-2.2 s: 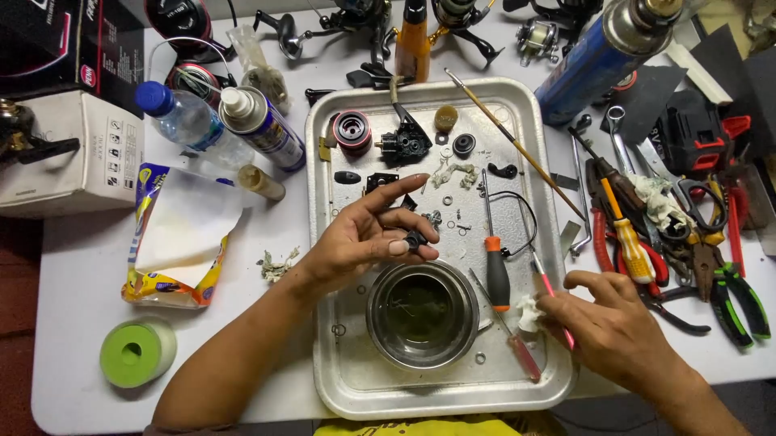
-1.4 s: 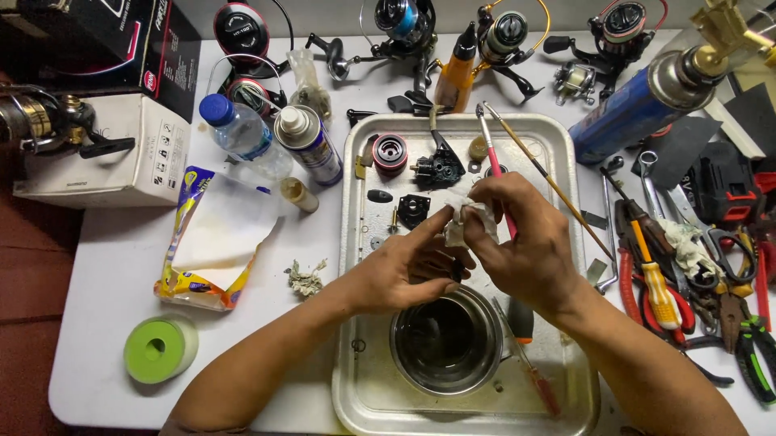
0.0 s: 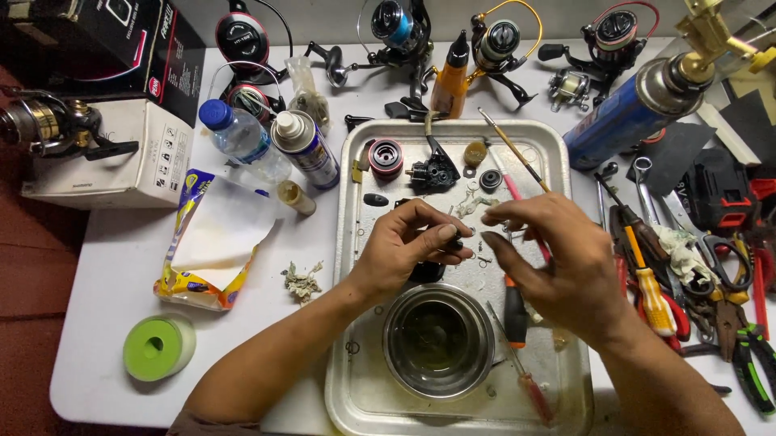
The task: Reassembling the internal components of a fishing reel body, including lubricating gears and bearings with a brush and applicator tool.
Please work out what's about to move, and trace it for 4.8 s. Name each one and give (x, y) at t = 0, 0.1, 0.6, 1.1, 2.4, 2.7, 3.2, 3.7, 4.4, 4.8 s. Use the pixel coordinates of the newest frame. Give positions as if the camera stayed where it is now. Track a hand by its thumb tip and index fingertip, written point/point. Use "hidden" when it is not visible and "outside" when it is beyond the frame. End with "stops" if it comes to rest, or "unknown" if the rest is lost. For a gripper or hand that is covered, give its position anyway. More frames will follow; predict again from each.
small black bail arm piece: (452, 243) (455, 236) (452, 218) (448, 214) (446, 215) (446, 215) (447, 214) (446, 214) (441, 211) (439, 209)
pink-handled brush: (521, 208) (485, 200) (493, 187) (537, 217) (516, 227) (508, 226) (512, 226) (512, 228) (511, 228) (503, 225)
left hand: (451, 230)/(451, 230) (447, 234)/(449, 229) (454, 239)/(452, 210) (441, 233)/(438, 214) (439, 232)/(436, 214) (438, 232)/(435, 215) (436, 227)/(434, 214) (433, 226)/(431, 214) (430, 222)/(429, 210) (428, 220)/(427, 208)
right hand: (486, 241)/(490, 215) (461, 243)/(464, 215) (466, 214)/(475, 190) (534, 217)/(513, 208) (509, 231)/(497, 221) (501, 229)/(490, 221) (508, 226)/(497, 221) (509, 226)/(499, 221) (507, 225)/(497, 224) (498, 225)/(485, 219)

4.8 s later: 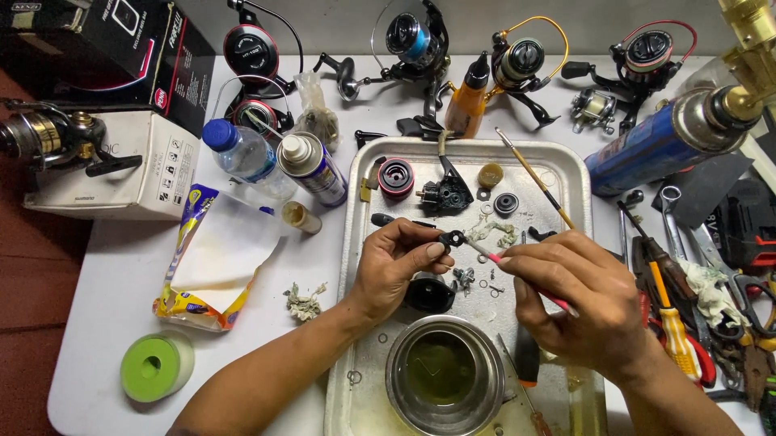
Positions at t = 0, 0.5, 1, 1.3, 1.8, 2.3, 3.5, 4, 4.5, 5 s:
small black bail arm piece: (451, 240) (456, 246) (456, 247) (458, 254) (473, 278) (460, 278) (451, 251) (454, 254) (456, 259) (459, 262)
pink-handled brush: (521, 274) (524, 279) (532, 279) (549, 230) (499, 254) (483, 257) (507, 285) (523, 280) (524, 281) (520, 286)
left hand: (439, 251)/(437, 237) (442, 260)/(441, 246) (442, 261)/(441, 247) (447, 267)/(447, 254) (459, 300)/(462, 285) (454, 278)/(451, 285) (444, 257)/(436, 265) (445, 261)/(441, 269) (444, 261)/(443, 269) (450, 269)/(447, 272)
right hand: (516, 274)/(502, 266) (518, 272)/(504, 267) (525, 279)/(520, 271) (543, 254)/(519, 238) (478, 296)/(470, 266) (473, 290)/(473, 276) (495, 298)/(490, 274) (516, 285)/(504, 271) (525, 288)/(504, 274) (511, 293)/(496, 273)

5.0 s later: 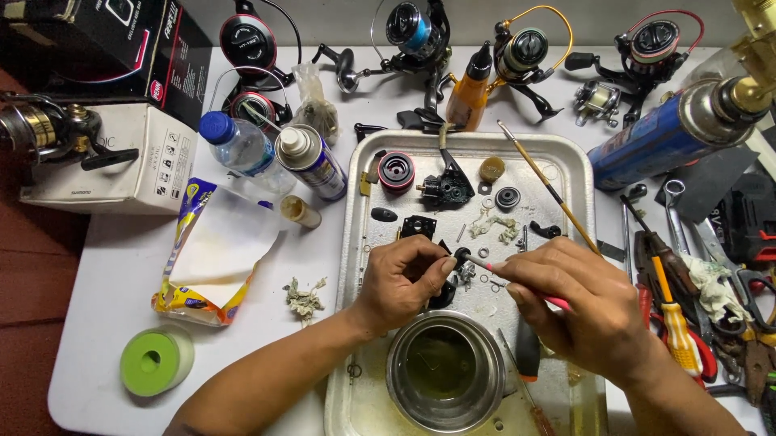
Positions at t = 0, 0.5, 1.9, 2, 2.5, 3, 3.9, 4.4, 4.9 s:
small black bail arm piece: (460, 257) (458, 257) (450, 246) (451, 247) (457, 254) (464, 255) (458, 264) (455, 263) (438, 258)
pink-handled brush: (521, 282) (523, 292) (548, 264) (538, 275) (523, 285) (568, 270) (531, 280) (548, 275) (584, 240)
left hand: (451, 265)/(447, 268) (448, 261)/(446, 267) (437, 249)/(436, 255) (439, 253)/(437, 257) (446, 262)/(445, 265) (450, 264)/(454, 256) (448, 267)/(452, 256) (445, 265)/(448, 255) (433, 257)/(434, 247)
right hand: (513, 289)/(498, 268) (516, 299)/(503, 281) (553, 264)/(536, 256) (534, 276)/(522, 268) (515, 287)/(502, 273) (572, 272)/(558, 264) (524, 281)/(508, 273) (553, 274)/(536, 272) (594, 282)/(575, 254)

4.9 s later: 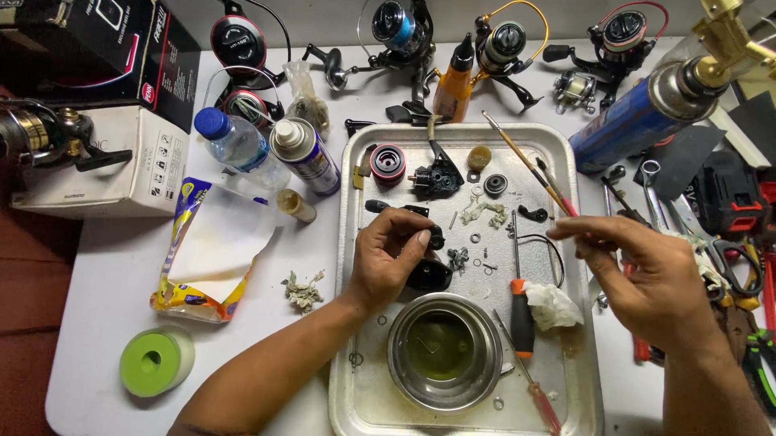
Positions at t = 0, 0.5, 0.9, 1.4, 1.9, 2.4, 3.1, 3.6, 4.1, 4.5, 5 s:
small black bail arm piece: (434, 239) (415, 227) (407, 223) (421, 220) (422, 219) (437, 236) (481, 314) (454, 290) (454, 255) (451, 248) (542, 189)
pink-handled brush: (570, 211) (587, 295) (568, 320) (558, 151) (538, 136) (554, 147) stops
crumpled white tissue: (552, 306) (552, 306) (552, 306) (552, 306) (552, 306) (552, 306) (530, 257) (497, 236) (569, 314) stops
left hand: (428, 238)/(429, 229) (407, 227)/(406, 206) (398, 224)/(395, 204) (415, 227)/(411, 210) (420, 227)/(414, 209) (431, 231)/(425, 202) (475, 308)/(492, 232) (448, 282)/(471, 218) (447, 246)/(452, 188) (436, 239)/(440, 180) (409, 295)/(450, 249)
right hand: (581, 252)/(563, 226) (581, 307)/(587, 301) (560, 335)/(570, 326) (561, 154)/(568, 155) (550, 142)/(555, 150) (487, 243)/(482, 224) (551, 267)/(556, 257) (495, 243)/(490, 226) (491, 283)/(493, 236) (445, 270)/(451, 228) (523, 218)/(555, 172)

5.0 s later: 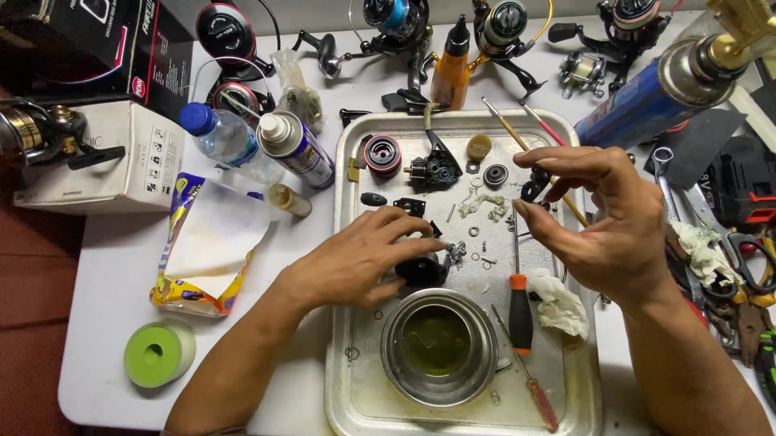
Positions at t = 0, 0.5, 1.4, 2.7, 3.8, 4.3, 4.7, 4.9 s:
small black bail arm piece: (535, 184) (516, 191) (479, 228) (458, 245) (436, 259) stops
black reel rotor: (420, 270) (425, 276) (430, 256) (422, 255) (413, 266) (411, 259) (408, 261) (413, 275)
left hand: (404, 290)/(444, 244) (405, 295)/(436, 259) (416, 270)/(439, 246) (412, 278)/(436, 244) (427, 284)/(437, 247) (427, 273)/(434, 233) (432, 281)/(428, 230) (435, 300)/(440, 233)
right hand: (516, 214)/(548, 166) (503, 214)/(520, 172) (476, 253)/(471, 210) (456, 271)/(456, 226) (449, 279)/(435, 258) (445, 275)/(446, 257) (448, 271)/(447, 255) (444, 296)/(438, 286)

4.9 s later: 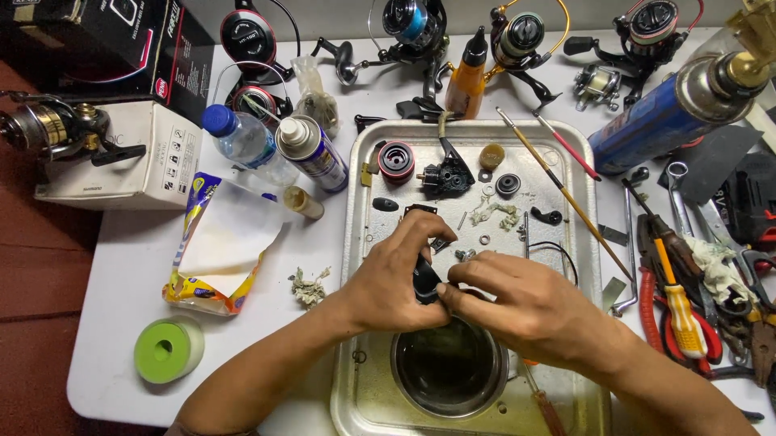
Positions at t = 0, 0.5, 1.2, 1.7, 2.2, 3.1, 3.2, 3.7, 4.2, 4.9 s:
small black bail arm piece: (446, 269) (438, 272) (430, 265) (425, 271) (439, 259) (431, 273) (438, 263) (444, 243) (440, 239) (422, 239)
crumpled white tissue: (576, 332) (576, 332) (576, 332) (576, 332) (576, 332) (576, 332) (576, 332) (576, 332) (567, 328) (433, 268)
black reel rotor: (426, 280) (415, 265) (411, 259) (414, 259) (406, 254) (414, 261) (411, 257) (412, 243) (407, 237) (391, 235)
left hand: (445, 306)/(452, 239) (438, 280)/(436, 214) (432, 265)/(430, 190) (438, 260)/(431, 189) (435, 266)/(402, 176) (442, 272)/(422, 200) (435, 268)/(413, 191) (434, 259)/(413, 176) (432, 252)/(408, 171) (417, 254)/(395, 167)
right hand: (457, 302)/(450, 292) (461, 268)/(445, 269) (456, 261)/(438, 264) (447, 280)/(439, 280) (457, 262)/(448, 254) (451, 278)/(442, 269) (450, 269)/(446, 257) (500, 250)/(503, 197) (579, 337)/(592, 330) (446, 267)/(440, 260)

